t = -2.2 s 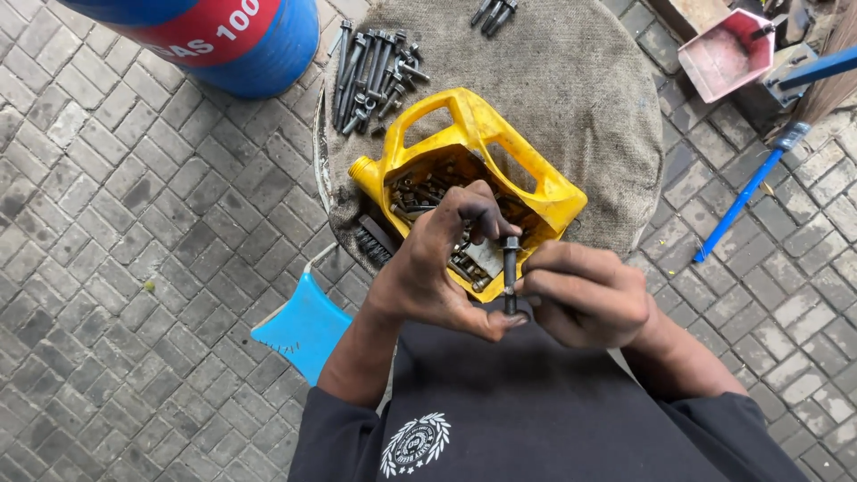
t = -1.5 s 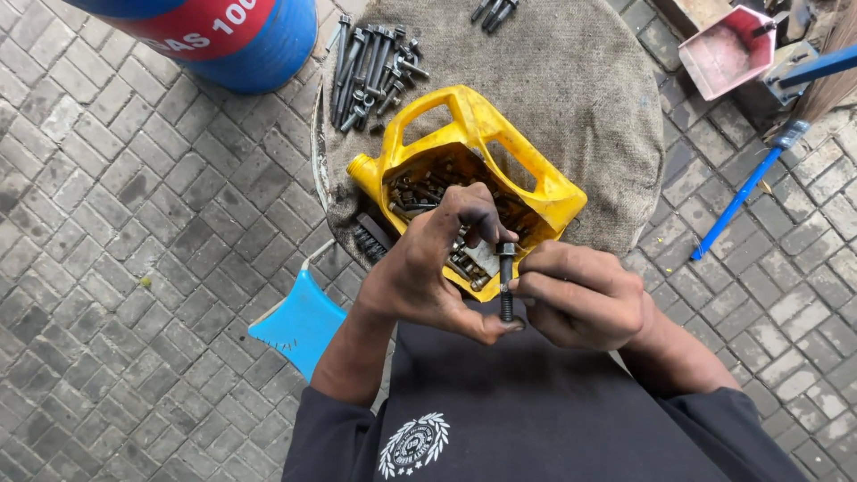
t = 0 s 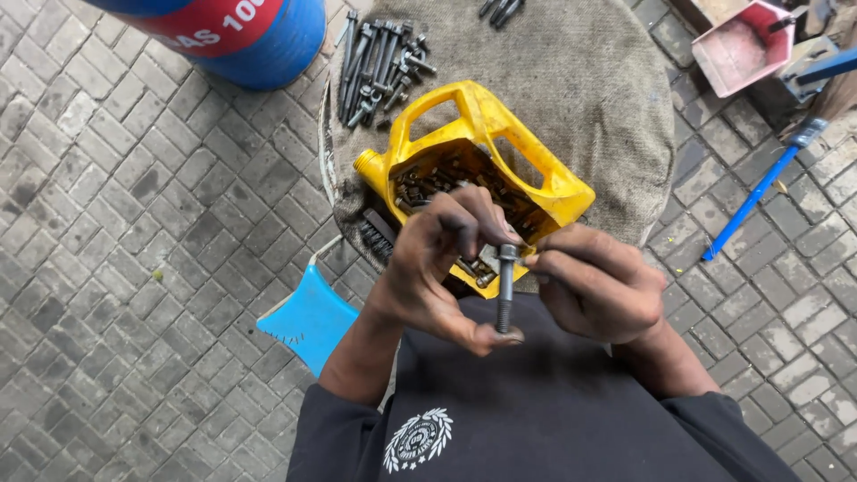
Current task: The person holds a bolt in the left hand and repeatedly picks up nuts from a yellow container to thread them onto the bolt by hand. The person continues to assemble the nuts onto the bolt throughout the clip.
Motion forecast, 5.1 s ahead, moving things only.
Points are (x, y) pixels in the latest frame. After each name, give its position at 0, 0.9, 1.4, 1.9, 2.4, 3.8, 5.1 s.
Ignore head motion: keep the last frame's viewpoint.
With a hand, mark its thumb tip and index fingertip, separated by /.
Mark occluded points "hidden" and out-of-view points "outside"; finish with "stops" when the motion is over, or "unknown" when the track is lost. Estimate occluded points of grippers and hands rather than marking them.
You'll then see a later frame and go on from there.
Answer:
dark steel flange bolt: (506, 288) (537, 288) (549, 310) (468, 288) (445, 288) (448, 286) (462, 260)
dark folded sandpaper strip: (529, 264) (538, 305) (568, 299) (497, 308) (490, 306) hidden hidden
left hand: (513, 343)/(463, 254) (533, 349)/(504, 254) (567, 366)/(510, 271) (487, 315)/(470, 247) (459, 334)/(410, 236) (454, 340)/(425, 236) (468, 308)/(433, 221)
right hand: (542, 260)/(537, 258) (539, 309)/(546, 302) (560, 273)/(563, 269) (484, 273)/(487, 254) (487, 278)/(487, 256) (471, 308)/(452, 308) (484, 254)/(465, 255)

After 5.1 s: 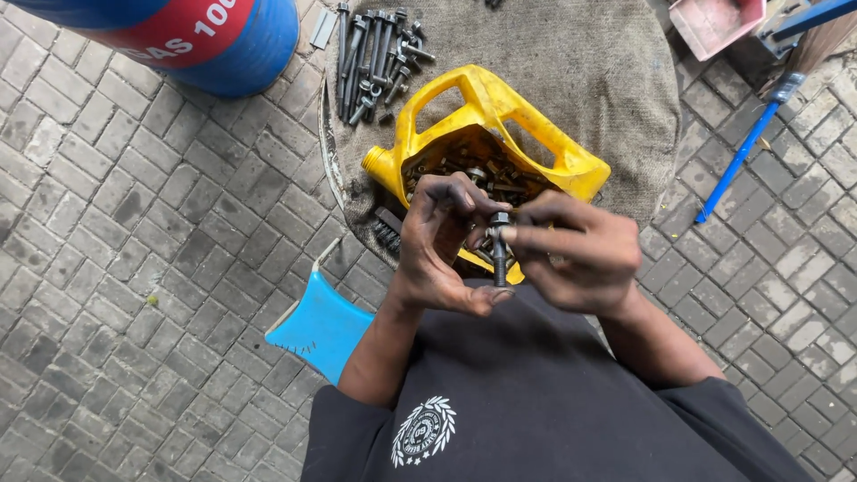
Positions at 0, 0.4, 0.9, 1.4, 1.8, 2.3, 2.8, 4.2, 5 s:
dark steel flange bolt: (499, 249) (497, 244) (505, 252) (511, 262) (505, 275) (508, 279) (505, 275) (480, 269) (479, 270)
left hand: (512, 298)/(464, 212) (508, 289)/(463, 208) (517, 303)/(475, 216) (530, 314)/(481, 229) (519, 334)/(475, 235) (516, 340)/(476, 236) (514, 334)/(470, 233) (494, 329)/(443, 241) (484, 331)/(442, 236)
right hand: (520, 240)/(503, 244) (521, 252)/(501, 256) (524, 250)/(510, 257) (532, 261)/(512, 262) (524, 291)/(512, 302) (526, 291)/(512, 301) (523, 292)/(513, 301) (503, 274)/(488, 279) (497, 288)/(483, 298)

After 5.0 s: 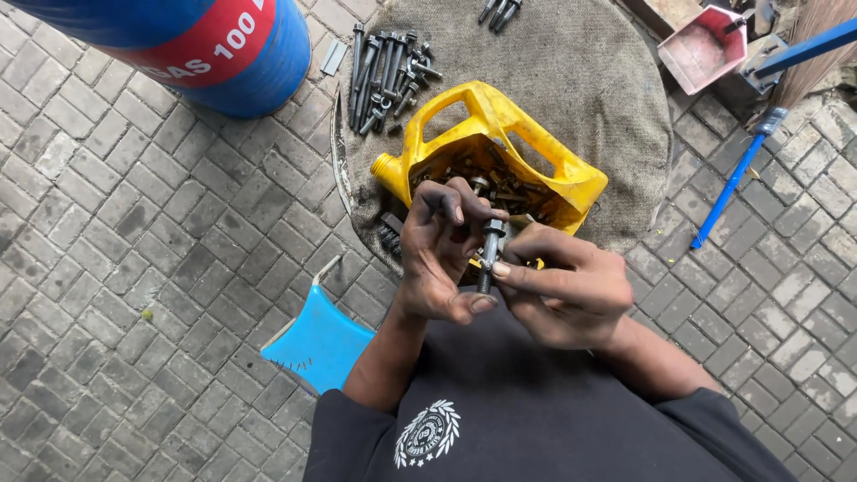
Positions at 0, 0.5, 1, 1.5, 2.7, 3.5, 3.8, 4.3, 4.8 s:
dark steel flange bolt: (489, 256) (490, 250) (480, 234) (494, 211) (539, 239) (432, 191) (403, 179) (400, 163) (402, 146)
dark folded sandpaper strip: hidden hidden hidden hidden (555, 224) (479, 203) (458, 192) (435, 178) (423, 178)
left hand: (493, 313)/(453, 225) (497, 306)/(456, 219) (486, 280)/(448, 205) (504, 263)/(459, 186) (553, 290)/(520, 209) (417, 236)/(428, 158) (378, 213)/(401, 147) (385, 205)/(385, 129) (391, 189)/(378, 124)
right hand: (506, 275)/(493, 283) (508, 271)/(492, 279) (497, 245)/(482, 243) (511, 198)/(502, 200) (544, 235)/(551, 211) (470, 208)/(495, 179) (448, 187)/(472, 172) (419, 159)/(434, 150) (405, 169)/(406, 145)

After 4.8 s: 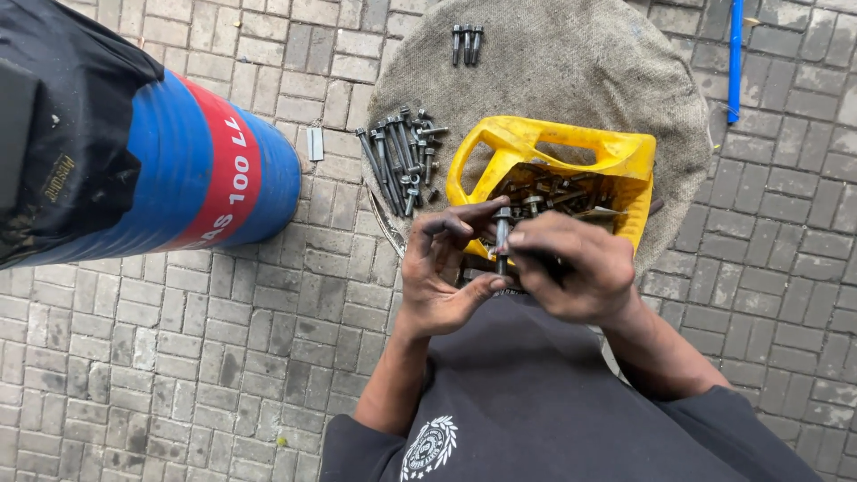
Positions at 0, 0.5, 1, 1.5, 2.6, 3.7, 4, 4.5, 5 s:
dark folded sandpaper strip: (538, 260) (539, 258) (545, 263) (548, 257) (531, 246) (515, 255) (510, 257) (509, 261) (539, 267)
left hand: (514, 283)/(471, 233) (510, 277)/(466, 229) (507, 283)/(463, 235) (502, 277)/(462, 235) (520, 287)/(452, 221) (510, 288)/(446, 213) stops
right hand: (514, 258)/(510, 241) (510, 258)/(511, 243) (511, 257)/(514, 251) (511, 258)/(514, 243) (519, 245)/(530, 242) (507, 253)/(507, 254) (513, 254)/(513, 263) (511, 265)/(510, 269) (518, 260)/(520, 259)

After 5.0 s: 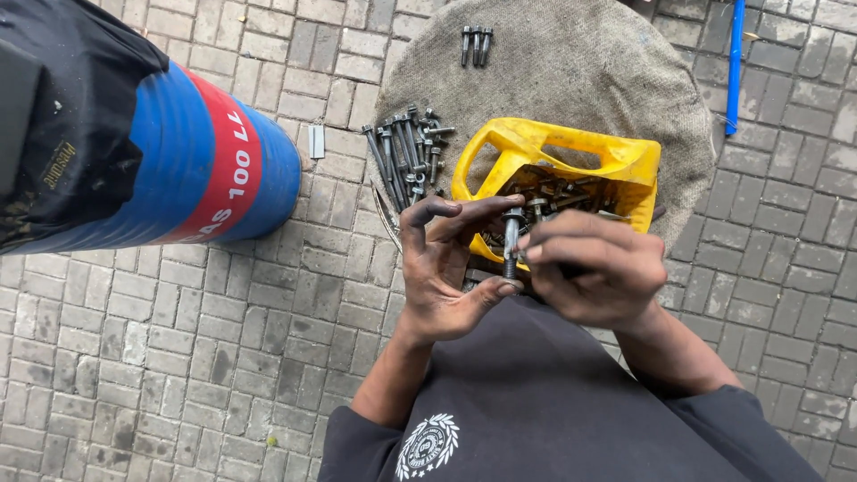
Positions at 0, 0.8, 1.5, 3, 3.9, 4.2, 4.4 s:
dark steel flange bolt: (512, 242) (514, 242) (500, 246) (496, 275) (498, 276) (495, 268) (497, 266)
dark folded sandpaper strip: (549, 266) (555, 243) (562, 228) hidden hidden hidden hidden
left hand: (529, 287)/(458, 205) (532, 287)/(456, 206) (517, 288)/(444, 219) (509, 320)/(456, 220) (514, 321)/(469, 237) (507, 319)/(469, 226) (504, 314)/(466, 219)
right hand: (528, 259)/(530, 258) (525, 236)/(534, 236) (534, 219)/(535, 224) (512, 264)/(503, 276) (514, 284)/(510, 303) (512, 267)/(505, 284) (513, 275)/(506, 291)

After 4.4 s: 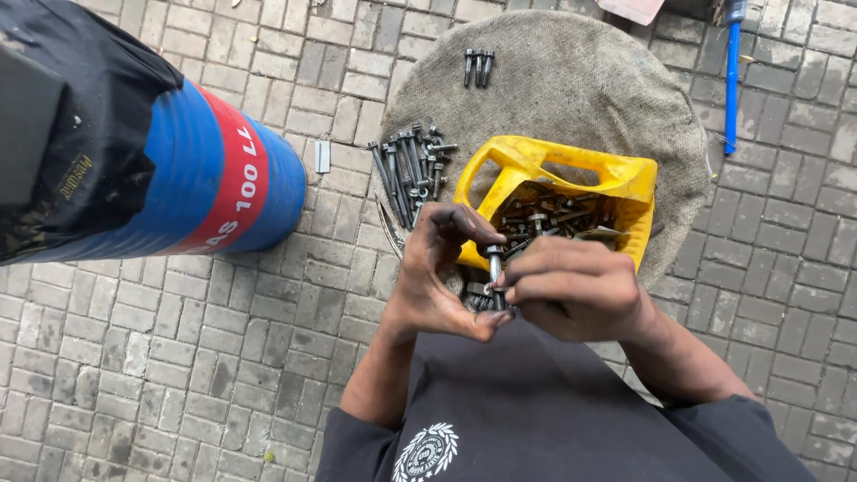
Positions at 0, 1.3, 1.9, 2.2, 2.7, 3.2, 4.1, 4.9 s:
dark steel flange bolt: (497, 276) (507, 301) (502, 312) (509, 311) (513, 318) (513, 310) (506, 321) (505, 312)
dark folded sandpaper strip: hidden hidden hidden hidden (530, 305) (528, 299) (510, 333) (514, 322)
left hand: (504, 323)/(467, 231) (516, 349)/(489, 252) (511, 368)/(472, 267) (514, 370)/(464, 270) (519, 374)/(474, 273) (521, 365)/(473, 271) (518, 376)/(478, 283) (512, 364)/(488, 269)
right hand: (512, 285)/(505, 301) (526, 297)/(522, 305) (523, 354)/(521, 361) (523, 318)/(520, 327) (526, 311)/(529, 319) (530, 302)/(533, 314) (523, 348)/(522, 363) (524, 329)/(518, 343)

